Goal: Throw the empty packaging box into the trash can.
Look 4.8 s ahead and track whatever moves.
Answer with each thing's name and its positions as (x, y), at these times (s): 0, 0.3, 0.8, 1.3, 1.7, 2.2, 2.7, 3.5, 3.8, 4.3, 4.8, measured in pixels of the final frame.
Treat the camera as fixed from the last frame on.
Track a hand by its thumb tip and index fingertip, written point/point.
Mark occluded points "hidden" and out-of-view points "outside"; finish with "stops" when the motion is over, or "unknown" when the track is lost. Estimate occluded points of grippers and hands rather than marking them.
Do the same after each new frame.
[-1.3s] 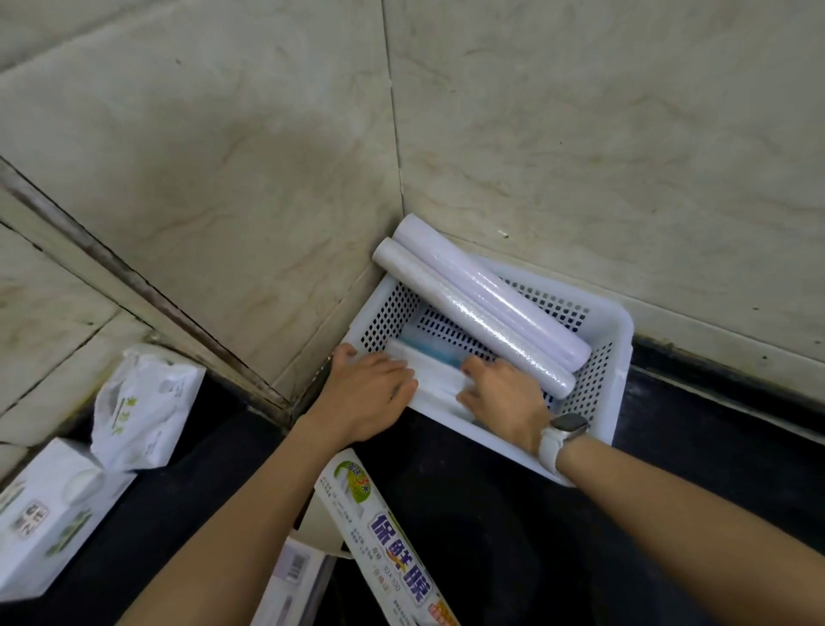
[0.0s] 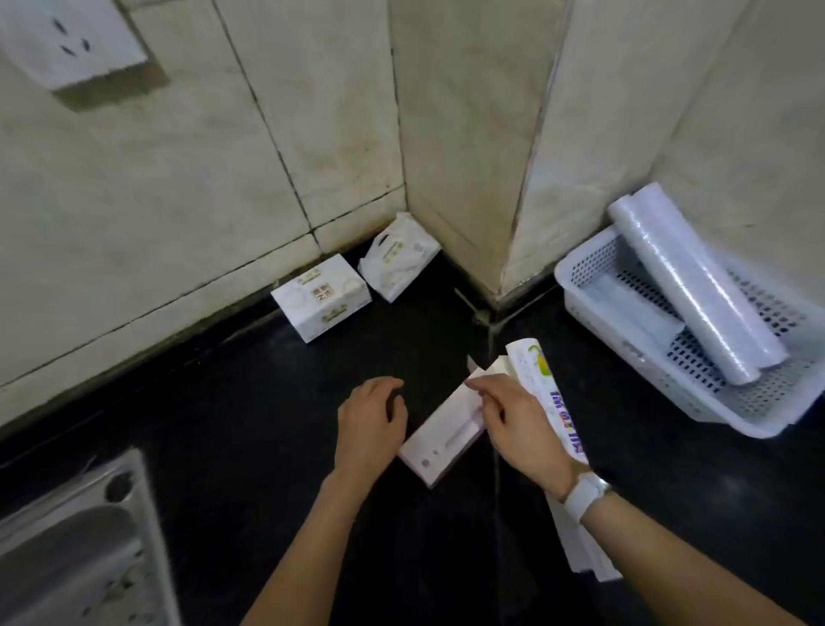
full rectangular white tissue pack: (322, 297) (322, 297) (326, 291) (314, 319) (322, 307) (321, 309) (321, 309) hidden hidden hidden hidden
crumpled white tissue pack: (400, 256) (400, 256) (392, 254) (314, 277) (309, 274) (309, 272) (309, 272) hidden hidden hidden hidden
white and purple cardboard box: (451, 428) (451, 428) (451, 428) (451, 428) (451, 428) (451, 428) (466, 418) outside hidden hidden hidden
long plastic wrap box: (565, 452) (565, 452) (565, 452) (565, 452) (565, 452) (565, 452) (554, 434) outside hidden hidden hidden
left hand: (396, 396)/(402, 377) (327, 347)/(308, 315) (335, 322)/(318, 277) (275, 309)/(264, 292) (300, 309)/(272, 294) (304, 331)/(263, 316) (487, 455)/(460, 390) outside unknown
right hand: (486, 397)/(464, 384) (402, 340)/(389, 323) (397, 267)/(393, 257) (323, 289)/(320, 272) (340, 277)/(353, 254) (366, 279)/(377, 256) (539, 480)/(582, 435) unknown

